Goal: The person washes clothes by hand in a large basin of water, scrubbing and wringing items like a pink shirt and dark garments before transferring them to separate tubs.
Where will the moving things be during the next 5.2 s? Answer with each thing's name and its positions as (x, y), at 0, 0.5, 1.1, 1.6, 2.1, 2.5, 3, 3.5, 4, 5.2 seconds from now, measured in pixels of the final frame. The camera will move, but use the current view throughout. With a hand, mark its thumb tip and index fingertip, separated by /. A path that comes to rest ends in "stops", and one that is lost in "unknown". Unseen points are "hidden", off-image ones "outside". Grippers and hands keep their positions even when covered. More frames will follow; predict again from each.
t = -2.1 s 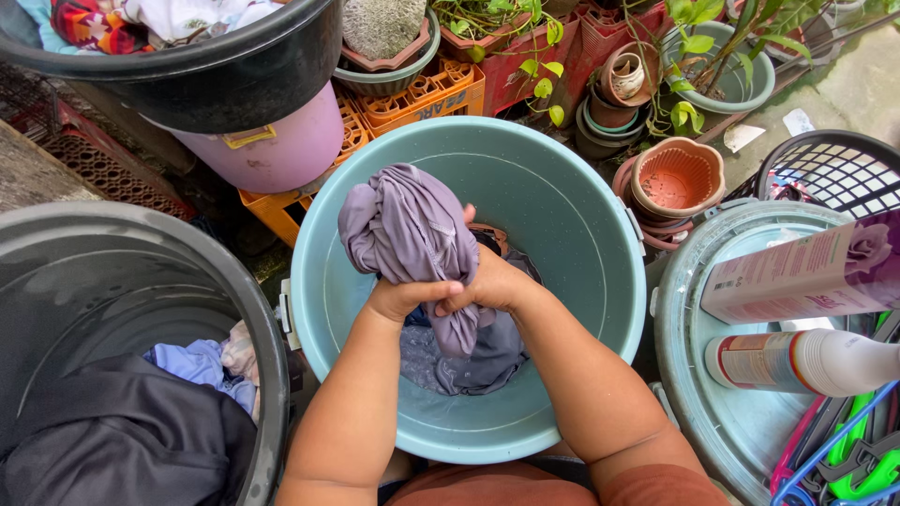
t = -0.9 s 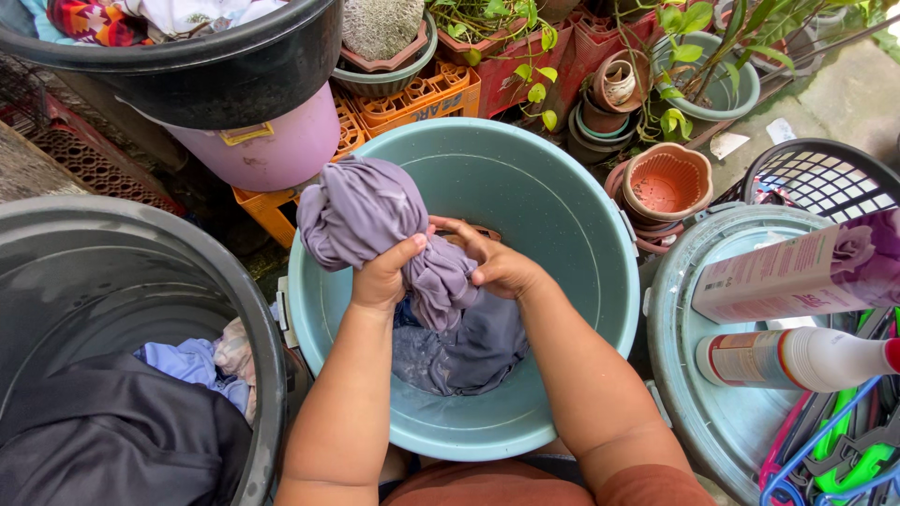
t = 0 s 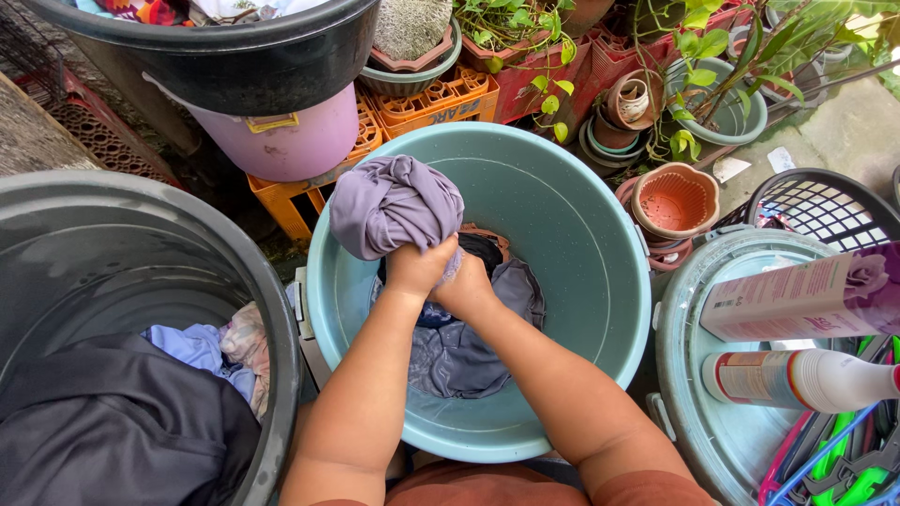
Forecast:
lavender garment: (398, 211) (399, 211) (418, 210) (405, 221) (403, 215) (397, 205) (307, 195) (104, 354) (142, 364) (142, 364)
left hand: (455, 235)/(443, 210) (453, 231)/(441, 216) (480, 248)/(467, 215) (457, 236)/(445, 211) (466, 242)/(456, 217) (461, 226)/(450, 200) (401, 258)/(395, 212) outside (154, 354)/(109, 319) outside
right hand: (418, 285)/(428, 258) (424, 265)/(443, 254) (439, 267)/(486, 202) (471, 285)/(432, 260) (435, 280)/(448, 245) (427, 247)/(439, 226) (414, 282)/(436, 212) (415, 286)/(418, 233) (439, 285)/(436, 242) (463, 293)/(468, 255)

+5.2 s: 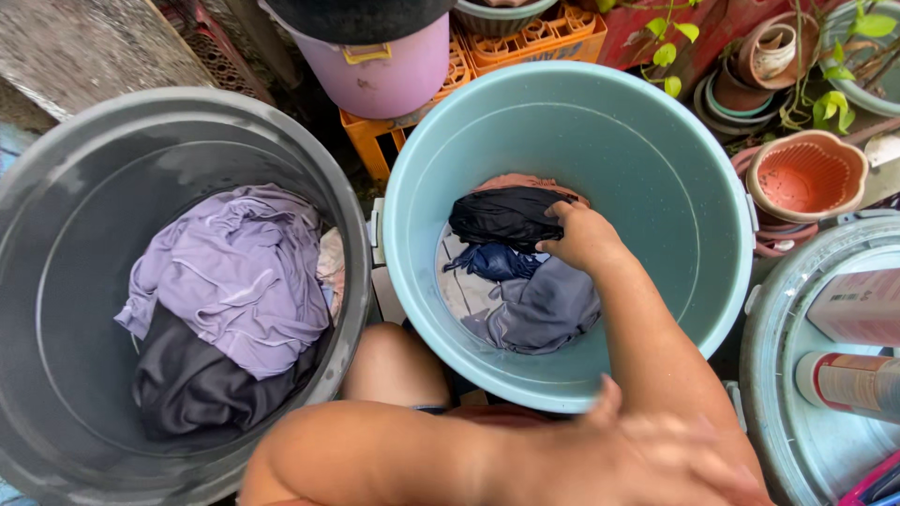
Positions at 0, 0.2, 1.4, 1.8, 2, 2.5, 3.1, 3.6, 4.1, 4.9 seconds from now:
salmon pink shirt: hidden hidden hidden (571, 252) (571, 252) (571, 252) (556, 294) (584, 205) (570, 216) (568, 199)
slate gray garment: (546, 305) (546, 305) (534, 312) (509, 318) (511, 256) (518, 169) (528, 187) stops
left hand: outside/(703, 498) outside (521, 191)/(500, 132) (524, 184)/(502, 130) (527, 155)/(499, 120) (475, 115)/(462, 93) (517, 144)/(501, 125) (531, 254)/(568, 206) (547, 242)/(530, 222) (533, 204)/(525, 194)
right hand: (541, 252)/(552, 214) (541, 255)/(549, 218) (540, 330)/(557, 280) (469, 296)/(466, 291) (527, 259)/(508, 247) (549, 241)/(577, 152) (506, 347)/(514, 331) (605, 192)/(626, 196) (645, 177)/(629, 172) (646, 167)/(647, 154)

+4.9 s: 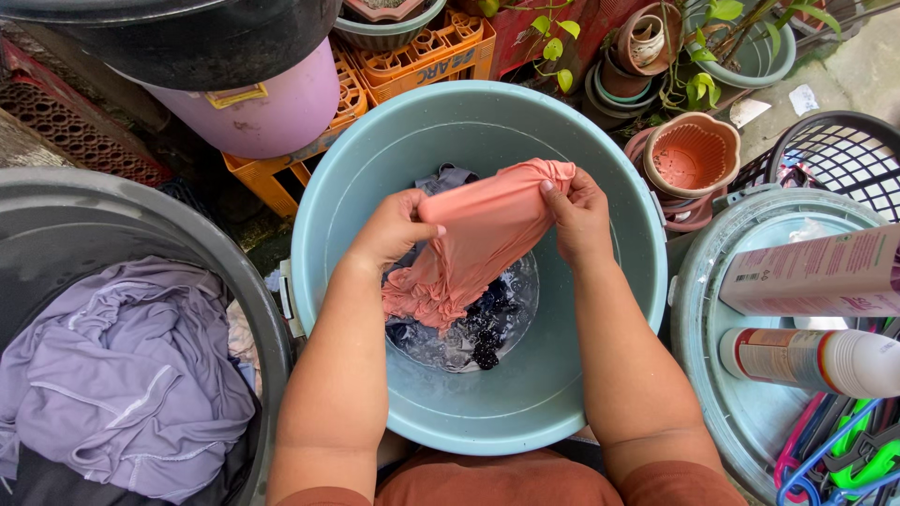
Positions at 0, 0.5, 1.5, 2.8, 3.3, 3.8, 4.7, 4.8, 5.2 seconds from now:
salmon pink shirt: (471, 239) (464, 234) (486, 303) (477, 313) (469, 322) (469, 318) (425, 305) (405, 294) (436, 314)
left hand: (444, 233)/(434, 224) (409, 195)/(409, 189) (464, 307)/(465, 280) (414, 250)/(410, 190) (422, 262)/(409, 195) (415, 256)/(416, 200) (409, 235)/(416, 199) (409, 246)/(417, 212) (415, 256)/(424, 204)
right hand: (545, 182)/(544, 168) (565, 172)/(559, 165) (533, 297)/(540, 288) (433, 354)/(424, 346) (477, 349)/(458, 343) (473, 350)/(468, 338) (446, 327)/(440, 316) (467, 332)/(459, 316) (476, 336)/(459, 328)

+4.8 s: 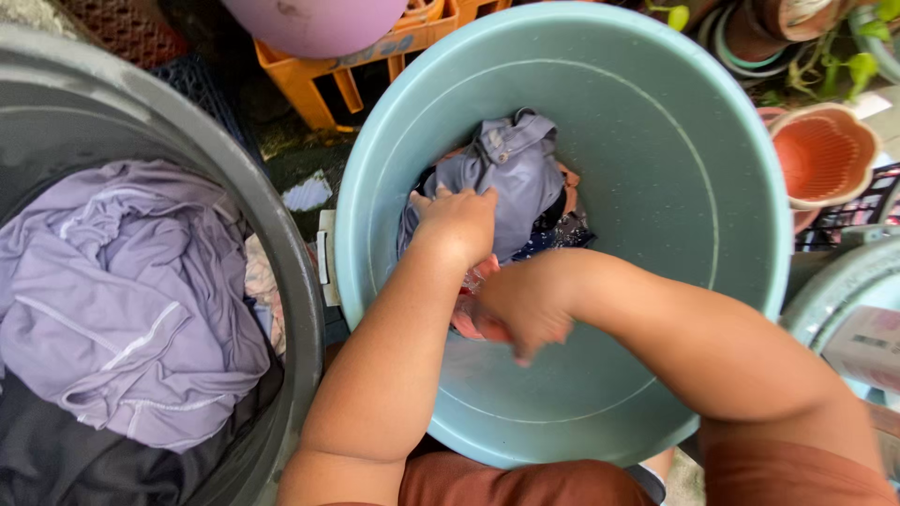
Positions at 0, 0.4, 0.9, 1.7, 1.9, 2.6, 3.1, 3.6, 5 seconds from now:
salmon pink shirt: (478, 306) (487, 309) (681, 274) (530, 223) (520, 238) (624, 198) (558, 197) (520, 262) (509, 313)
left hand: (476, 232)/(490, 193) (479, 244)/(501, 185) (512, 351)/(575, 297) (563, 248)/(563, 210) (572, 280)/(603, 165) (597, 337)/(633, 250) (579, 237)/(548, 119) (555, 306)/(614, 255) (620, 342)/(599, 343)
right hand: (533, 358)/(528, 338) (523, 344)/(504, 329) outside (532, 268)/(582, 169) (543, 277)/(589, 185) (780, 266)/(891, 228) (668, 203)/(633, 202) (599, 213)/(558, 209) (485, 447)/(489, 435)

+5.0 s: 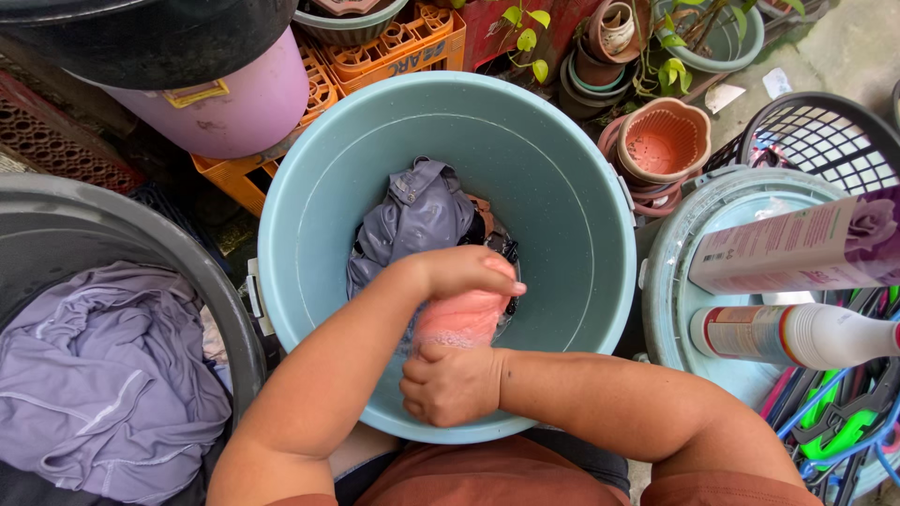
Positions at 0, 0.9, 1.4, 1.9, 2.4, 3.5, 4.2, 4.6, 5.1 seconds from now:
salmon pink shirt: (461, 312) (447, 282) (427, 259) (111, 322) (163, 394) stops
black polka-dot garment: hidden hidden hidden hidden hidden (462, 347) (516, 253) (507, 245) (453, 282)
left hand: (519, 290)/(510, 299) (513, 283)/(508, 276) (400, 196)/(398, 219) outside outside (413, 238)/(400, 188) (455, 299)/(458, 253) (406, 234)/(417, 230) (456, 231)/(455, 221)
right hand: (428, 411)/(430, 399) (418, 346)/(413, 338) (433, 350)/(444, 338) (165, 271)/(187, 244) (360, 227)/(373, 195) (424, 347)/(424, 336) (559, 242)/(555, 223) (625, 210)/(633, 180) (473, 264)/(475, 233)

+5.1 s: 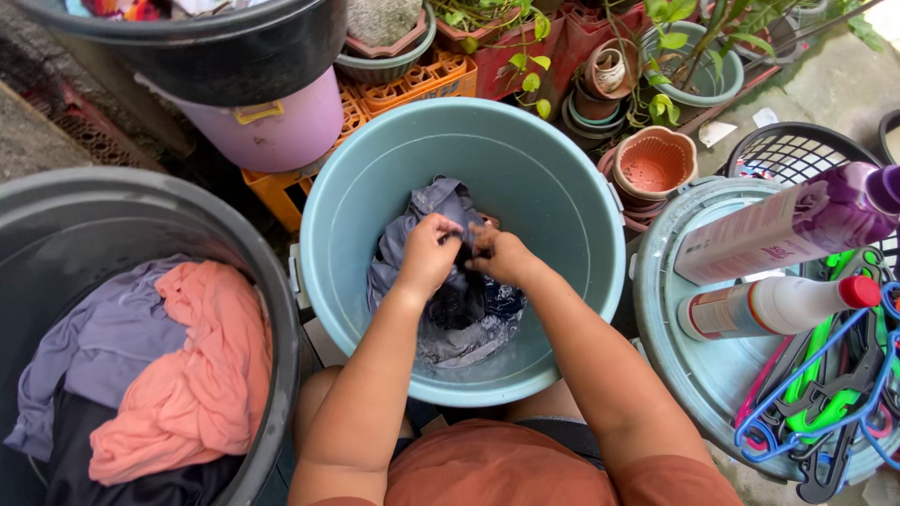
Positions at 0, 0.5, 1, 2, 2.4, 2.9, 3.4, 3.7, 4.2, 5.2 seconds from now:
black polka-dot garment: (457, 285) (468, 271) (472, 275) (449, 280) (466, 239) (484, 235) (444, 257) (440, 242) (457, 296) (484, 344)
left hand: (459, 234)/(458, 226) (447, 270)/(441, 255) (443, 295)/(442, 259) (460, 233)/(446, 237) (419, 252)/(388, 224) (467, 253)/(465, 251) (423, 221)/(434, 220) (379, 211)/(384, 217) (428, 281)/(406, 248) (415, 255)/(409, 238)
right hand: (475, 270)/(477, 243) (480, 263)/(479, 255) (480, 264)/(474, 251) (449, 279)/(452, 272) (506, 198)/(509, 196) (497, 162)/(507, 139) (454, 272)/(453, 257) (496, 227)/(505, 221) (488, 294)/(482, 261) (471, 347)/(470, 333)

